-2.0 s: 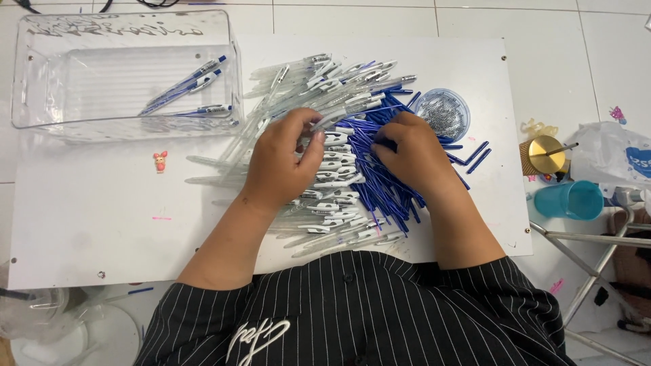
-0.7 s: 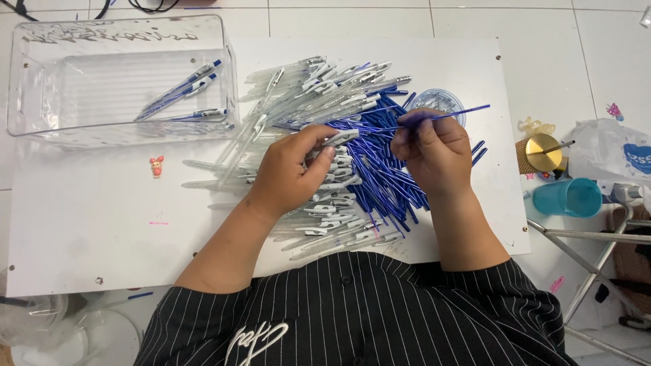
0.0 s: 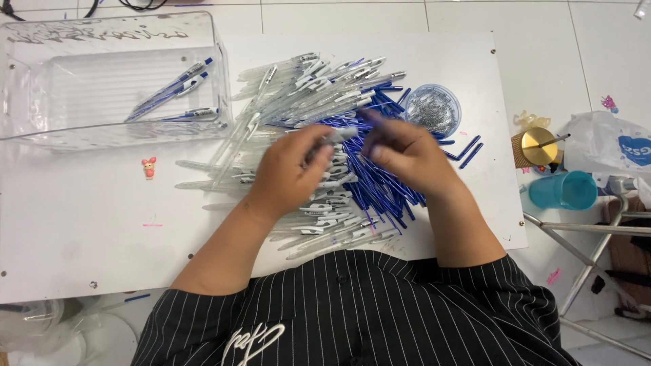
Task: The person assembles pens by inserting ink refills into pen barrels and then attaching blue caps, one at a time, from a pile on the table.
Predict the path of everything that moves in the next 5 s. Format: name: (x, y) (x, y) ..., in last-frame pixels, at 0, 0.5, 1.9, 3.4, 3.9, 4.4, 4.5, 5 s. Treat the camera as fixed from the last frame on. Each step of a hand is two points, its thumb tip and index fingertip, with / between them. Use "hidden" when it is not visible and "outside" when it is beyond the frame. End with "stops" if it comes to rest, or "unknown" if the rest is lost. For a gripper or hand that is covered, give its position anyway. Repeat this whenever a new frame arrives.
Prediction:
clear pen barrel with white clip: (334, 137) (322, 125) (336, 147) (173, 92) (188, 116) stops
blue pen cap: hidden hidden (368, 144) (204, 86) (218, 115) stops
left hand: (331, 150)/(337, 134) (319, 135)/(322, 116) (335, 155)/(335, 143) (157, 109)/(175, 91) (285, 116)/(288, 103) (269, 122)/(274, 108) (270, 121)/(271, 108) (272, 116)/(277, 104)
right hand: (368, 153)/(364, 114) (395, 133)/(393, 123) (365, 146)/(366, 141) (408, 106)/(405, 101) (427, 96)/(432, 88) (438, 107)/(441, 101) (433, 106)/(438, 100) (432, 104)/(435, 97)

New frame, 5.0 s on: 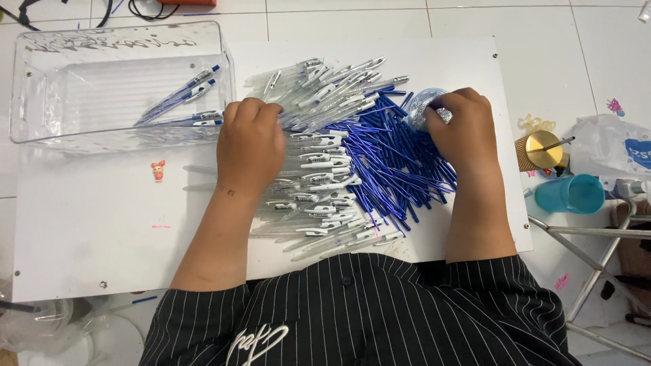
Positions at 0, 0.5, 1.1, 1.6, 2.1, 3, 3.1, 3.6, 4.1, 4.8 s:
clear pen barrel with white clip: (283, 110) (311, 122) (322, 124) (322, 124) (323, 124) (340, 135) (340, 134) (343, 139) (300, 103) (327, 124)
left hand: (272, 122)/(277, 111) (299, 127)/(307, 116) (303, 132)/(311, 120) (303, 132)/(310, 122) (303, 132)/(310, 122) (319, 140)/(327, 130) (317, 140)/(326, 130) (316, 144)/(330, 136) (287, 119)/(289, 106) (310, 131)/(316, 120)
right hand: (430, 110)/(433, 104) (437, 106)/(443, 100) (435, 100)/(442, 98) (432, 113)/(437, 102) (440, 111)/(446, 101) (384, 131)/(381, 121) (382, 133)/(378, 126) (378, 138)/(373, 127) (374, 155)/(373, 145) (399, 132)/(400, 117)

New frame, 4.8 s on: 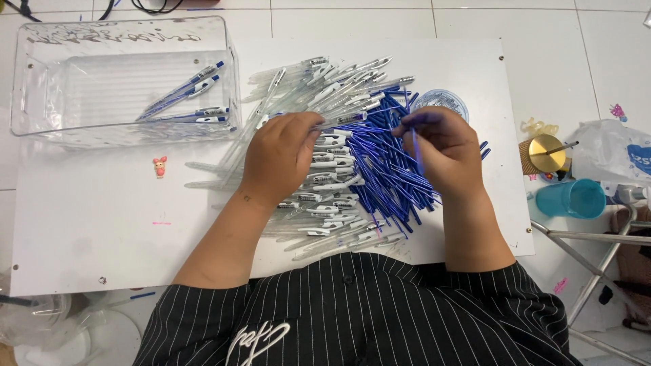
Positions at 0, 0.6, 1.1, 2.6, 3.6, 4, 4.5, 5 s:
clear pen barrel with white clip: (332, 123) (342, 132) (337, 125) (338, 127) (345, 137) (346, 137) (343, 136) (341, 134)
blue ink refill: (413, 132) (437, 120) hidden hidden hidden hidden hidden hidden
left hand: (315, 130)/(321, 119) (324, 139)/(330, 128) (321, 136)/(326, 125) (316, 133)/(325, 127) (322, 141)/(329, 139) (324, 141)/(333, 139) (321, 139)/(329, 143) (317, 138)/(329, 139)
right hand: (404, 133)/(406, 117) (439, 126)/(427, 120) (399, 134)/(403, 99) (394, 128)/(391, 120) (390, 132)/(383, 133) (385, 146)/(389, 118) (391, 137)/(383, 133) (389, 132)/(379, 127)

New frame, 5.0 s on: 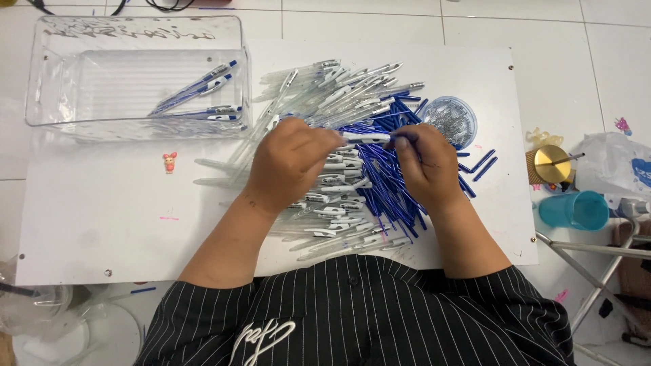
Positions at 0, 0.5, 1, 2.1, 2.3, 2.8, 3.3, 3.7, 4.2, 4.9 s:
clear pen barrel with white clip: (354, 137) (288, 126) (225, 115) stops
clear pen barrel with white clip: hidden hidden hidden (297, 113) (306, 109) (326, 121) (330, 120) (332, 122) (338, 127) (359, 142)
left hand: (329, 141)/(342, 142) (176, 103)/(189, 96) (297, 124)/(308, 96) (288, 124)/(290, 113) (296, 120)/(298, 106) (315, 120)/(324, 111) (317, 124)/(325, 113) (323, 127)/(328, 116) (323, 130)/(331, 120) (346, 145)/(357, 134)
right hand: (401, 137)/(391, 132) (429, 109)/(425, 109) (465, 102)/(469, 93) (449, 123)/(451, 114) (443, 126)/(447, 118) (442, 134)/(442, 120) (437, 134)/(439, 124) (444, 122)/(447, 116) (427, 112)/(422, 103) (391, 138)/(384, 128)

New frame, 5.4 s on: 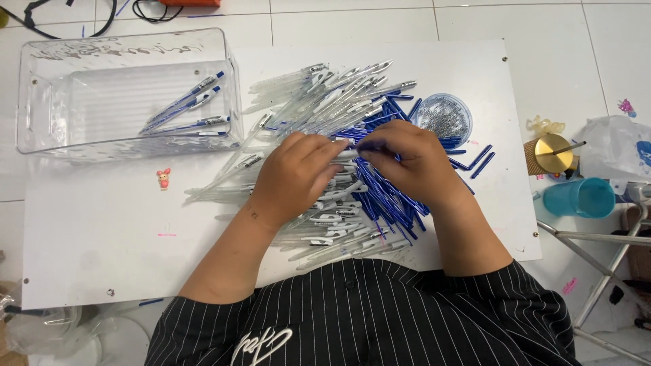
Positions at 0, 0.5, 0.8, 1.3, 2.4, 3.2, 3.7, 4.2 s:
clear pen barrel with white clip: (344, 154) (329, 136) (321, 135) (334, 146) (327, 139) (334, 160) (337, 151) (344, 153)
blue ink refill: hidden hidden (375, 121) (407, 129) hidden hidden hidden hidden
blue pen cap: hidden hidden hidden hidden (420, 131) (413, 128) (384, 149) (373, 151)
left hand: (336, 163)/(345, 143) (322, 149)/(327, 129) (315, 146)/(317, 132) (326, 155)/(330, 142) (319, 148)/(322, 134) (333, 176)/(335, 165) (326, 158)/(327, 147) (337, 162)/(339, 149)
right hand: (365, 151)/(358, 141) (383, 143)/(376, 134) (399, 132)/(396, 122) (449, 113)/(435, 121) (413, 135)/(421, 130) (416, 127)/(410, 117) (395, 148)/(387, 142) (382, 146)/(373, 145)

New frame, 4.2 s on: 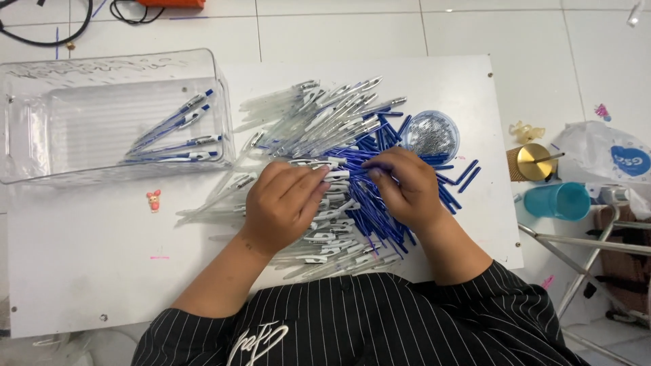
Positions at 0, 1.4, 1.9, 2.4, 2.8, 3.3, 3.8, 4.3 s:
clear pen barrel with white clip: (334, 175) (342, 177) (177, 136) (183, 139) stops
blue pen cap: (363, 169) hidden (206, 132) (213, 134) stops
clear pen barrel with white clip: hidden hidden hidden (294, 156) (309, 153) (334, 147) (338, 149) (342, 157)
left hand: (326, 183)/(328, 170) (323, 184)/(328, 176) (154, 133)/(178, 130) (278, 172)/(281, 167) (282, 164)/(286, 154) (318, 160)/(320, 154) (317, 159)/(320, 151) (321, 164)/(325, 155)
right hand: (373, 166)/(364, 164) (365, 151)/(358, 194) (427, 126)/(412, 140) (445, 118)/(447, 116) (427, 136)/(431, 125) (438, 118)/(442, 112) (435, 128)/(432, 117) (400, 142)/(393, 127)

